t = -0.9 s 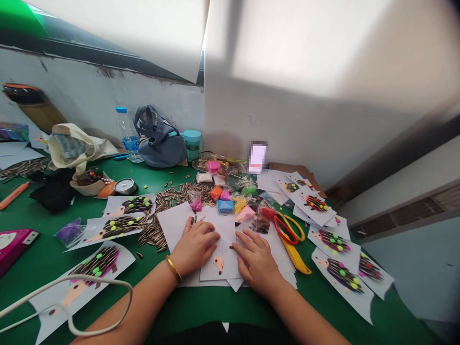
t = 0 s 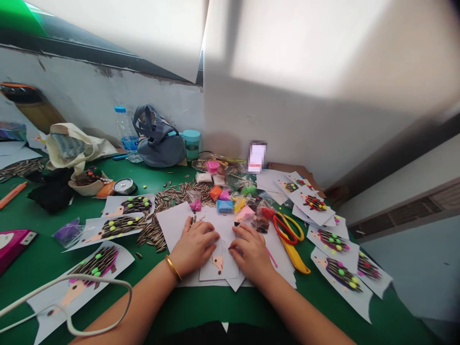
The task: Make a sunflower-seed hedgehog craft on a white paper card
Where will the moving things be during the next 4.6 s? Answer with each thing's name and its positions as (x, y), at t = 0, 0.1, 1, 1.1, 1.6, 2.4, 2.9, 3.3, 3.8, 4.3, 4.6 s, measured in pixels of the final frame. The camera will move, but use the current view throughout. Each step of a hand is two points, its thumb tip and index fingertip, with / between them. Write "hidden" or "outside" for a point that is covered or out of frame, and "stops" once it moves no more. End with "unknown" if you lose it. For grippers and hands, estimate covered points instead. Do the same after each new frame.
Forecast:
right hand: (234, 248)/(232, 250) (231, 248)/(229, 250) (228, 250)/(226, 249) (228, 250)/(226, 251) (233, 253)/(225, 250) (236, 256)/(224, 247) (238, 257)/(226, 250) (236, 258)/(224, 249) (233, 258)/(222, 249) (249, 237)/(243, 221) (264, 221)/(259, 216)

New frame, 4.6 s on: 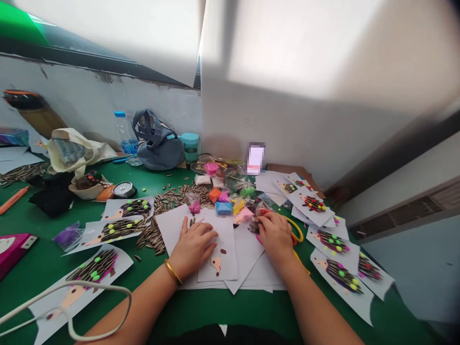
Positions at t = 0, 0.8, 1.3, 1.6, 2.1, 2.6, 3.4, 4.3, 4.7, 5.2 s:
small bag of brown clay: (256, 226) (238, 239) (235, 243) (233, 243) (231, 247) (231, 248) (231, 245) (233, 242) (231, 246) (256, 225)
left hand: (213, 243)/(218, 238) (221, 247)/(235, 237) (221, 247)/(232, 240) (222, 246)/(229, 245) (225, 244)/(228, 242) (224, 244)/(224, 247) (222, 242)/(227, 240) (222, 240)/(225, 236) (226, 244)/(225, 245) (220, 238)/(223, 238)
right hand: (262, 223)/(258, 218) (242, 238)/(235, 235) (239, 243)/(232, 239) (240, 242)/(233, 239) (236, 247)/(229, 248) (236, 246)/(230, 247) (239, 245)/(232, 244) (242, 242)/(235, 240) (238, 246)/(231, 244) (262, 223)/(258, 221)

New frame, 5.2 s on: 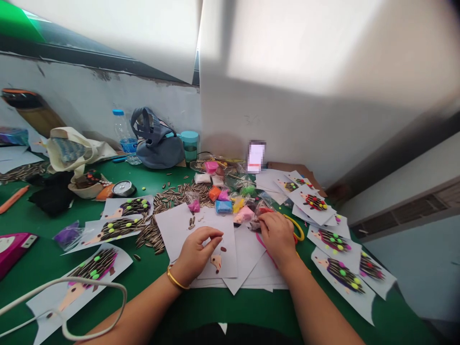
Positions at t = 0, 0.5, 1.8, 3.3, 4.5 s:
left hand: (219, 237)/(222, 237) (228, 245)/(226, 254) (210, 244)/(220, 238) stops
right hand: (263, 222)/(259, 219) (227, 254)/(226, 246) (235, 258)/(228, 250) (230, 246)/(220, 240) (231, 253)/(220, 244)

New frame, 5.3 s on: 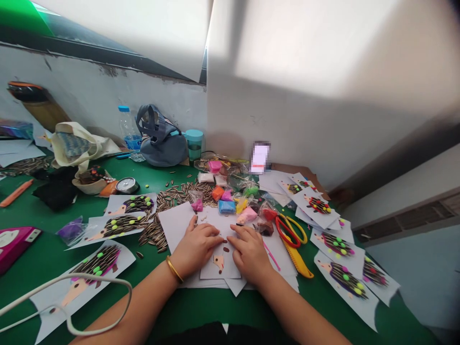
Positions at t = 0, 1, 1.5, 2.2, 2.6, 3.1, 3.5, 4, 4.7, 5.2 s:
right hand: (238, 248)/(227, 239) (235, 250)/(224, 239) (235, 249)/(225, 242) (234, 252)/(222, 241) (239, 257)/(226, 246) (239, 255)/(225, 247) (236, 260)/(224, 251) (235, 255)/(223, 242) (240, 251)/(228, 238) (239, 251)/(226, 237)

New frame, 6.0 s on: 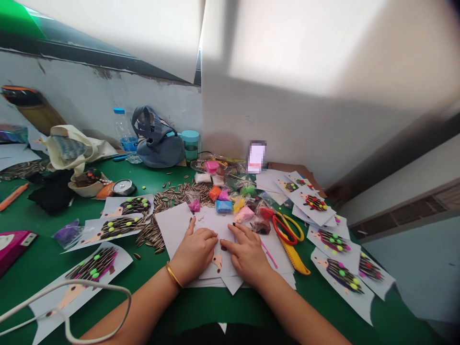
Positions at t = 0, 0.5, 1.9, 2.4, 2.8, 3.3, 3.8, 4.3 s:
left hand: (213, 245)/(221, 243) (214, 245)/(222, 243) (193, 219)/(195, 218) (192, 220)/(190, 222) (211, 226)/(212, 227) (215, 238)/(222, 234) (213, 241)/(216, 242) (212, 241)/(217, 242)
right hand: (234, 254)/(221, 243) (232, 258)/(220, 251) (234, 243)/(231, 245) (236, 243)/(230, 242) (235, 245)/(228, 237) (232, 247)/(228, 248) (233, 251)/(229, 254) (235, 251)/(231, 254)

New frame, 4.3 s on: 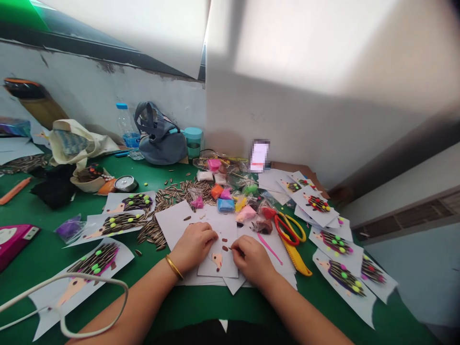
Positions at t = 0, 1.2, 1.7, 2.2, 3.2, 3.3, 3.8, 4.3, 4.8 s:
white hedgehog card: (218, 249) (218, 249) (218, 249) (218, 249) (219, 246) (219, 247) (219, 246) (223, 242) (229, 246)
brown clay piece: (224, 240) (224, 240) (224, 240) (224, 240) (224, 240) (224, 240) (225, 238) (229, 239) (235, 248)
sunflower seed: (231, 248) (227, 240) (227, 239) (231, 235) (237, 235) (236, 235) (239, 233) (244, 230) (250, 234)
left hand: (213, 239)/(218, 241) (214, 239)/(218, 240) (213, 240)/(217, 240) (214, 239)/(217, 240) (218, 248)/(218, 244) (226, 266)/(225, 250) (242, 283)/(236, 269) (231, 264)/(231, 268) (212, 265)/(220, 270)
right hand: (236, 250)/(232, 252) (232, 241)/(229, 243) (234, 239)/(230, 241) (236, 237)/(231, 238) (243, 236)/(237, 237) (242, 234)/(237, 236) (246, 234)/(240, 234) (250, 231)/(244, 229) (256, 234)/(252, 235)

